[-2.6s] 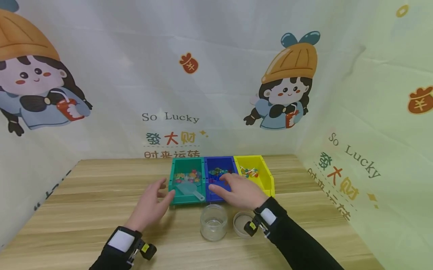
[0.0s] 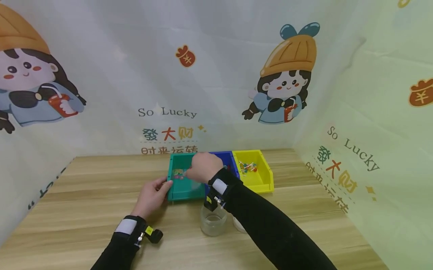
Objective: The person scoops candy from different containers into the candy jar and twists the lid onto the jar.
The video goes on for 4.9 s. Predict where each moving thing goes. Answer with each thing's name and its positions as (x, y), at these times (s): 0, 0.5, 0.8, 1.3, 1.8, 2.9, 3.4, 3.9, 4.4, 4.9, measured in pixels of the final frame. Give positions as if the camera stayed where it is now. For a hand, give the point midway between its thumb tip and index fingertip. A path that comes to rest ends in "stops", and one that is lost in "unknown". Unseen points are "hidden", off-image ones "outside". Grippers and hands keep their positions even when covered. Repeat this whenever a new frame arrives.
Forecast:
translucent plastic scoop: (184, 175) (183, 175) (184, 175) (186, 173) (184, 173) (181, 176) (180, 175) (182, 173) (186, 168) (189, 168)
right hand: (189, 170) (187, 175) (188, 172) (190, 170) (190, 175) (186, 176) (184, 180) (183, 181) (189, 176) (195, 177)

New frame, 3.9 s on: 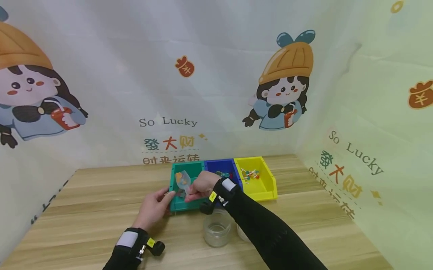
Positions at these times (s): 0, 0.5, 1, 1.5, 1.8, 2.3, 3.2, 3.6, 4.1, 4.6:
translucent plastic scoop: (184, 181) (187, 177) (191, 176) (194, 176) (195, 179) (197, 185) (221, 184) (233, 189) (242, 196) (244, 204)
left hand: (172, 186) (172, 186) (172, 186) (172, 186) (171, 186) (170, 185) (189, 193) (203, 206) (212, 214) (212, 217)
right hand: (185, 189) (191, 184) (197, 184) (204, 182) (207, 182) (216, 183) (238, 181) (250, 184) (258, 188) (258, 192)

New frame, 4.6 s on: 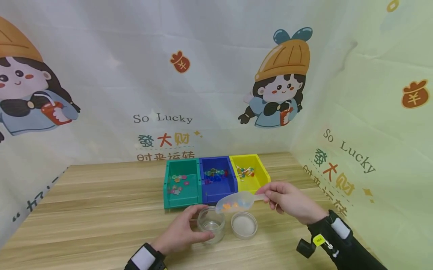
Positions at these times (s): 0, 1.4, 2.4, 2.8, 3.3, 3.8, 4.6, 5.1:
translucent plastic scoop: (238, 202) (236, 204) (236, 201) (235, 191) (235, 173) (235, 165) (227, 176) (221, 177)
left hand: (206, 214) (208, 215) (205, 209) (196, 194) (179, 173) (166, 168) (165, 178) (166, 179)
right hand: (252, 190) (249, 188) (250, 185) (250, 179) (250, 167) (249, 161) (233, 167) (221, 176)

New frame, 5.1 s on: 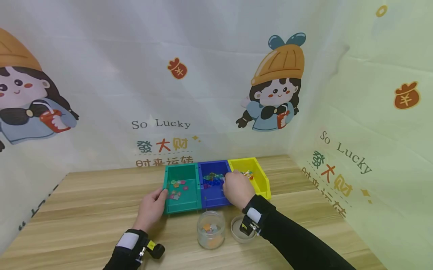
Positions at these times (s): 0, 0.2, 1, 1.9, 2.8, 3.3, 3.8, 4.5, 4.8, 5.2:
translucent plastic scoop: (220, 181) (218, 180) (218, 180) (214, 183) (210, 182) (211, 180) (211, 176) (214, 176) (218, 175) (224, 173)
right hand: (220, 179) (218, 181) (217, 186) (212, 186) (212, 189) (211, 188) (211, 188) (217, 187) (221, 186) (230, 183)

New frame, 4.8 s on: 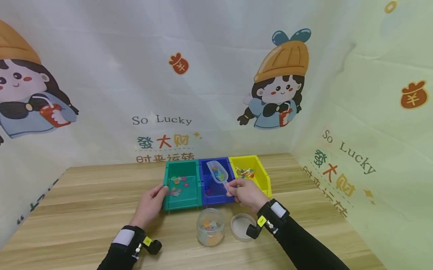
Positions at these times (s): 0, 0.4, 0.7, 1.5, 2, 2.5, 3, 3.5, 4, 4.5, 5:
translucent plastic scoop: (219, 173) (225, 171) (225, 172) (234, 169) (237, 170) (238, 172) (237, 186) (238, 201) (237, 209) stops
left hand: (165, 181) (161, 180) (161, 179) (174, 179) (186, 191) (197, 207) (204, 214) stops
right hand: (222, 184) (231, 181) (236, 179) (246, 174) (252, 173) (255, 174) (255, 183) (254, 191) (250, 194) stops

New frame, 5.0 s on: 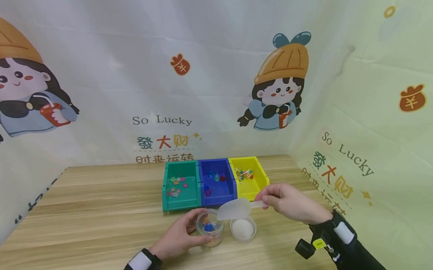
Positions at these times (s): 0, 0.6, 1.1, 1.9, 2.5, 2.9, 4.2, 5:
translucent plastic scoop: (237, 208) (236, 207) (235, 196) (246, 163) (259, 157) (260, 166) (252, 178) (246, 179)
left hand: (206, 217) (205, 216) (199, 202) (175, 177) (159, 176) (164, 179) stops
right hand: (252, 196) (251, 195) (251, 188) (262, 164) (270, 159) (269, 166) (251, 184) (248, 186)

